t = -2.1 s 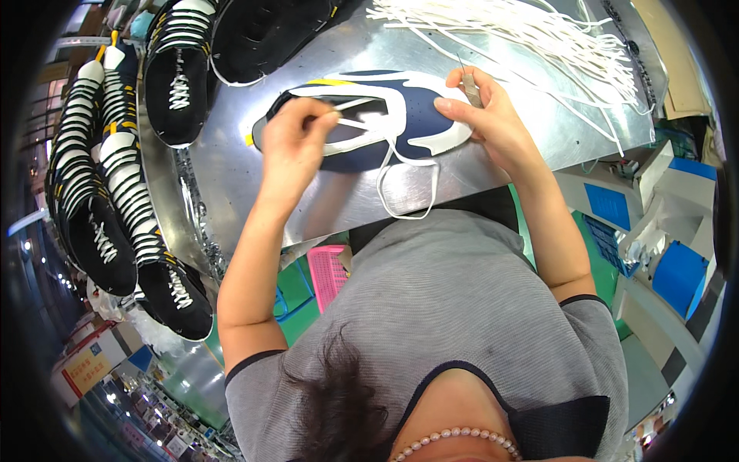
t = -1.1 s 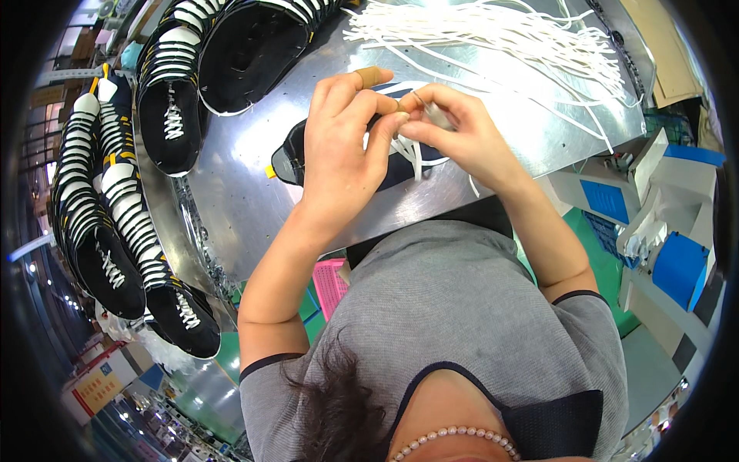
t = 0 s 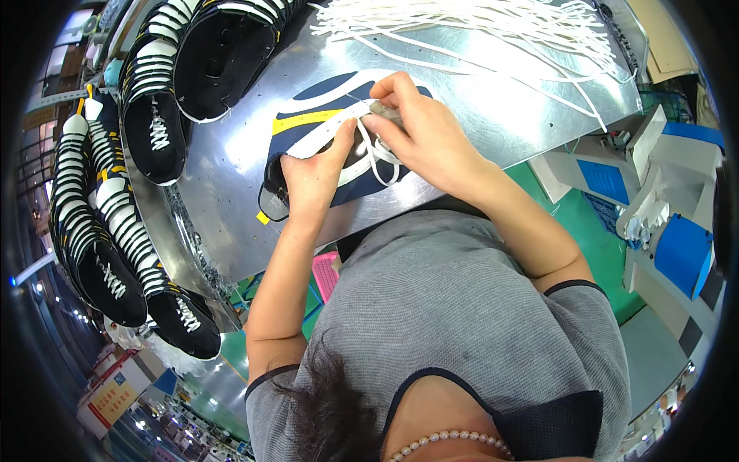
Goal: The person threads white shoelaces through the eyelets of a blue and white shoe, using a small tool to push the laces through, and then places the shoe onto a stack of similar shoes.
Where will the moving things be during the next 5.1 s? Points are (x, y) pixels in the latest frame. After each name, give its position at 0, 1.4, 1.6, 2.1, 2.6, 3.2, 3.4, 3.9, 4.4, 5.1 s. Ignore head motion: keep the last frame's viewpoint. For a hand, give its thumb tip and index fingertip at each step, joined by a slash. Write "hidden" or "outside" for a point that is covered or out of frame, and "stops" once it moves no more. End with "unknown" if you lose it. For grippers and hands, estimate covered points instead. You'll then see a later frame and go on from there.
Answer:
navy and white shoe upper: (346, 141) (348, 148) (346, 149) (344, 143) (345, 143) (344, 146) (345, 155) (342, 162) (346, 174) (339, 167)
white shoelace: (375, 150) (351, 135) (267, 166) (362, 145) (361, 145) (354, 145) (379, 155) (375, 181) (375, 175) (365, 174)
small lacing awl: (381, 110) (365, 83) (364, 80) (375, 121) (386, 169) (368, 166) (412, 146) (368, 154) (360, 127) hidden
left hand: (352, 125)/(342, 116) (293, 177)/(305, 154) (144, 292)/(133, 275) (351, 166)/(333, 153) (354, 168)/(329, 154) (359, 179)/(345, 171) (357, 180)/(344, 176) (361, 190)/(346, 188) (350, 160)/(317, 134) (346, 165)/(321, 144)
right hand: (369, 121)/(377, 98) (360, 89)/(365, 75) (363, 87)/(369, 70) (382, 158)/(379, 135) (384, 172)/(389, 156) (372, 172)/(382, 154) (387, 170)/(388, 153) (356, 164)/(348, 148) (343, 143)/(342, 140) (362, 156)/(366, 136)

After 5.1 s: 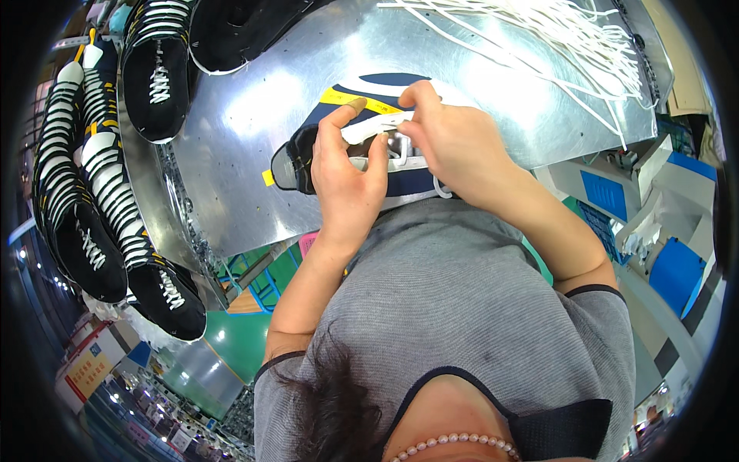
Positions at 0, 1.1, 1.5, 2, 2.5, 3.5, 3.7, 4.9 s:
navy and white shoe upper: (375, 139) (381, 128) (380, 114) (372, 89) (378, 79) (378, 116) stops
white shoelace: (402, 150) (403, 125) (410, 111) (398, 94) (408, 93) (404, 107) (405, 105) (409, 132)
small lacing awl: hidden (440, 89) (447, 144) (448, 106) (445, 129) (430, 85) (438, 85) (522, 110)
left hand: (382, 138)/(357, 111) (341, 125)/(332, 99) (389, 140)/(379, 125) (393, 132)/(376, 118) (402, 137)/(378, 120) (405, 143)/(388, 122) (401, 136)/(381, 121) (388, 152)/(383, 150)
right hand: (404, 131)/(411, 110) (424, 96)/(436, 89) (423, 161)/(433, 153) (415, 119)/(418, 118) (413, 141)/(414, 136) (414, 94)/(409, 76) (419, 94)/(421, 72) (475, 124)/(476, 99)

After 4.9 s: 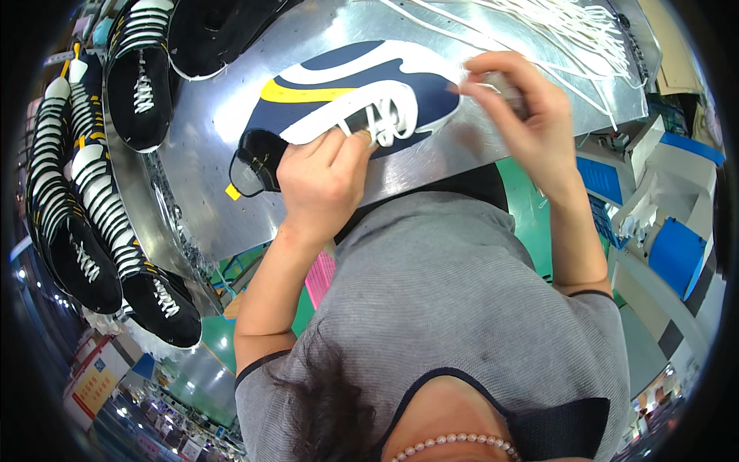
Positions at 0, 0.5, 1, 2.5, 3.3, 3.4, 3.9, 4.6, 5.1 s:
navy and white shoe upper: (352, 110) (341, 121) (368, 121) (348, 132) (356, 125) (357, 129) (359, 125) (361, 104) (360, 111)
white shoelace: (387, 121) (366, 133) (387, 128) (379, 136) (384, 122) (380, 125) (368, 130) (375, 106) (377, 113)
small lacing awl: (501, 89) (379, 104) hidden (413, 111) (410, 86) (416, 75) (387, 112) (418, 145) (414, 141)
left hand: (367, 144)/(361, 141) (360, 148)/(359, 147) (375, 154)/(370, 147) (368, 122)/(334, 93) (354, 118)/(320, 79) (361, 135)/(333, 85) (357, 121)/(344, 89) (344, 108)/(328, 82) (356, 145)/(348, 127)
right hand: (453, 106)/(452, 81) (381, 123)/(371, 104) unknown

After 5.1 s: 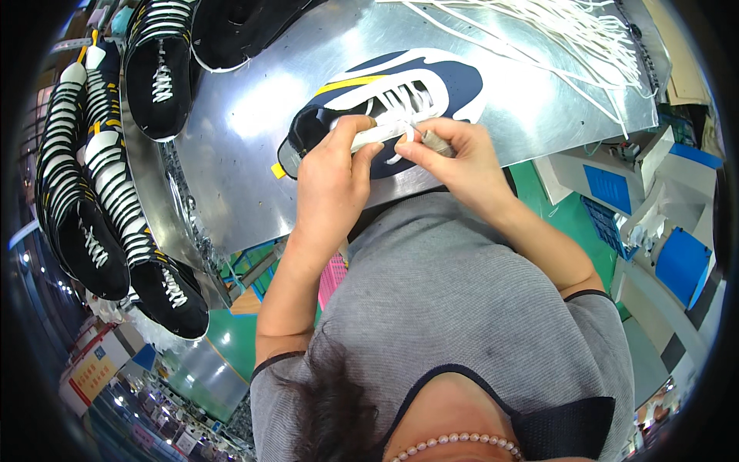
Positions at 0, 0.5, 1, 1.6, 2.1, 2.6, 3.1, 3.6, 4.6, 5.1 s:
navy and white shoe upper: (383, 111) (387, 113) (388, 113) (395, 117) (397, 116) (400, 126) (396, 119) (392, 116) (363, 87) (372, 121)
white shoelace: (400, 113) (396, 111) (403, 112) (412, 117) (419, 111) (415, 118) (417, 113) (423, 108) (397, 102) (395, 126)
small lacing awl: (434, 142) (426, 120) (429, 142) (423, 149) (445, 60) (444, 64) (449, 85) (466, 96) (436, 128) (426, 122)
left hand: (378, 144)/(371, 125) (395, 152)/(379, 133) (391, 144)/(376, 130) (397, 155)/(386, 132) (400, 163)/(383, 111) (380, 157)/(375, 147) (392, 108)/(374, 100) (365, 184)/(358, 173) (359, 134)/(364, 109) (366, 147)/(373, 115)
right hand: (400, 147)/(406, 148) (398, 129)/(407, 120) (418, 153)/(428, 130) (425, 155)/(435, 143) (427, 62)/(429, 59) (431, 69)/(431, 66) (442, 95)/(442, 85) (451, 99)/(452, 90) (428, 136)/(427, 132) (411, 145)/(401, 126)

